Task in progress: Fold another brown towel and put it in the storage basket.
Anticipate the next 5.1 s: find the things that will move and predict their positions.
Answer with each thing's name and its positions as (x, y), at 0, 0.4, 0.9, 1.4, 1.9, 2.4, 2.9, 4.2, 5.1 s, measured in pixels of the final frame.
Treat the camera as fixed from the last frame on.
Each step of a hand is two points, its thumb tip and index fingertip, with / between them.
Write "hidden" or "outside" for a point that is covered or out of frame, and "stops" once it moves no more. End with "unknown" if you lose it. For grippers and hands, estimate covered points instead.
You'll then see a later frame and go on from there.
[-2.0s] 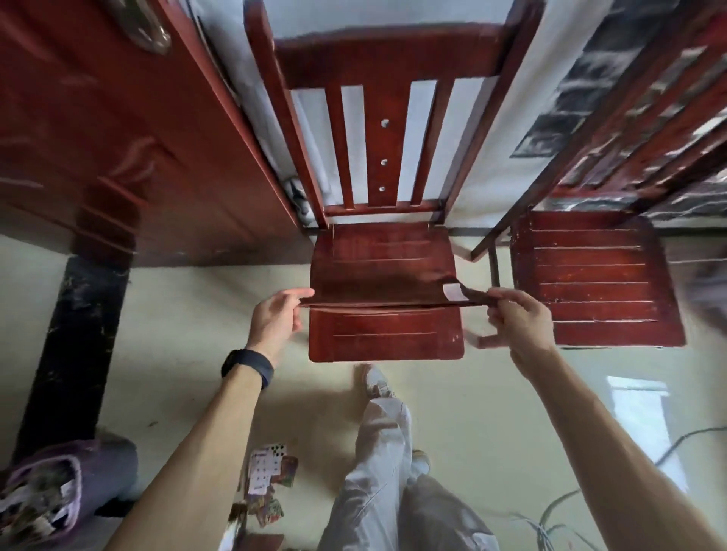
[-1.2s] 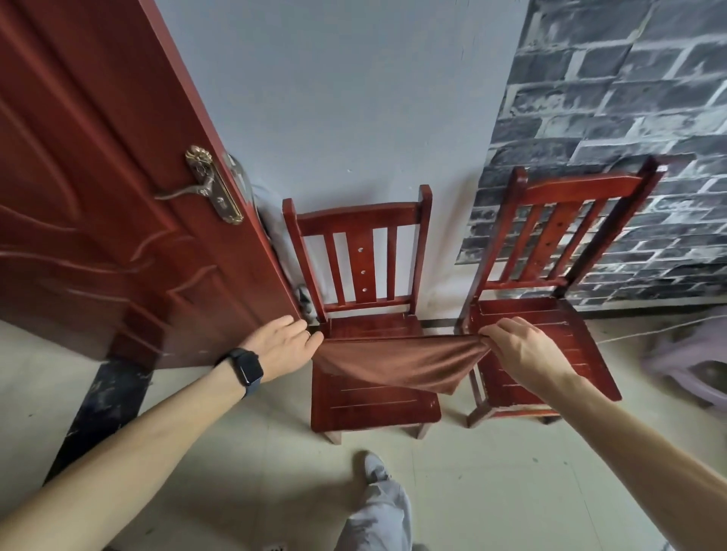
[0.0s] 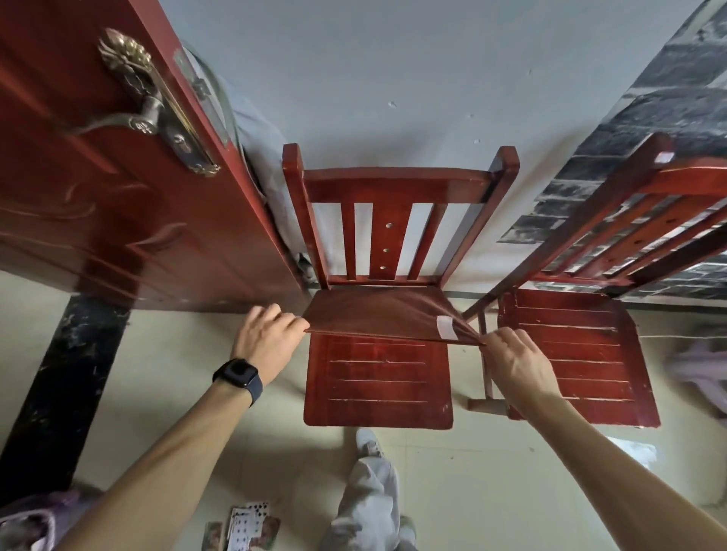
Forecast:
brown towel: (383, 314) (379, 392) (379, 390) (377, 375) (377, 375) (378, 376) (390, 360) (396, 397) (396, 375)
left hand: (291, 332)/(294, 330) (288, 470)/(299, 462) (322, 402)/(321, 398) (322, 346)/(319, 347) (322, 343)/(318, 343) (352, 376)/(342, 351) (380, 338)/(397, 321) (359, 446)/(358, 441) (368, 355)/(363, 363)
right hand: (495, 357)/(493, 347) (470, 467)/(465, 458) (452, 414)/(455, 409) (436, 347)/(436, 345) (436, 346)/(435, 344) (408, 372)/(419, 350) (398, 420)/(422, 406) (429, 465)/(428, 471) (429, 360)/(430, 365)

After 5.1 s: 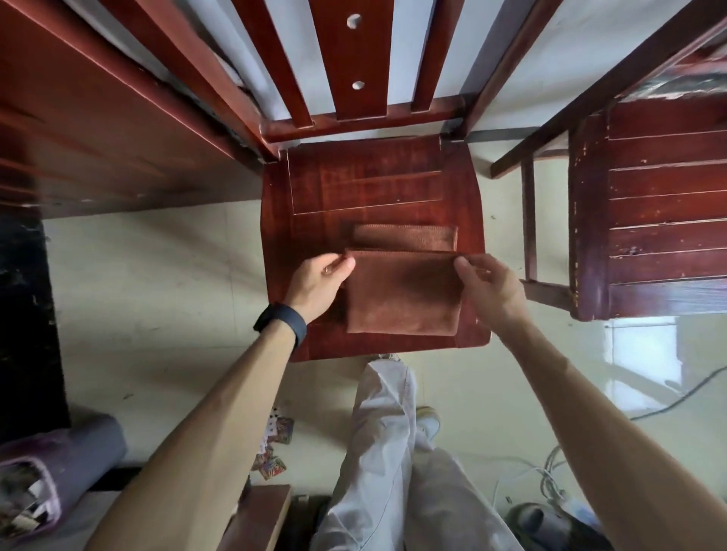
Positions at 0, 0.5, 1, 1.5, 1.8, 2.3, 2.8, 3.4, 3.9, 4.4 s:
brown towel: (403, 286) (404, 272) (400, 268) (401, 270) (401, 274) (448, 314) hidden hidden hidden hidden
left hand: (354, 259)/(349, 271) (355, 228)/(351, 239) (388, 278)/(387, 239) (362, 268)/(339, 238) (363, 261)/(350, 260) (396, 291)/(403, 282) unknown
right hand: (460, 258)/(459, 262) (459, 223)/(457, 234) (406, 268)/(415, 235) (439, 265)/(471, 248) (439, 272)/(450, 269) (507, 319)/(490, 299) unknown

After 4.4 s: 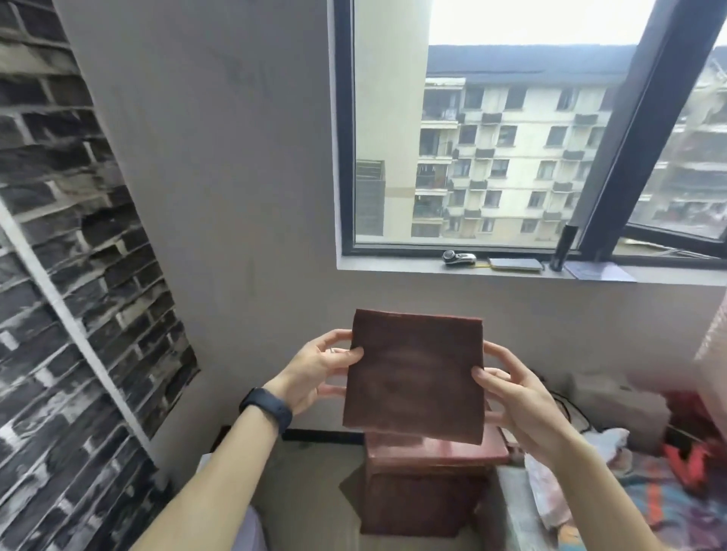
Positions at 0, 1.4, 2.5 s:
brown towel: (416, 375) (397, 381) (394, 384)
left hand: (362, 352)/(362, 340) (373, 369)/(366, 371) (390, 384)/(382, 369)
right hand: (473, 377)/(466, 349) (420, 372)/(425, 371) (399, 383)/(403, 373)

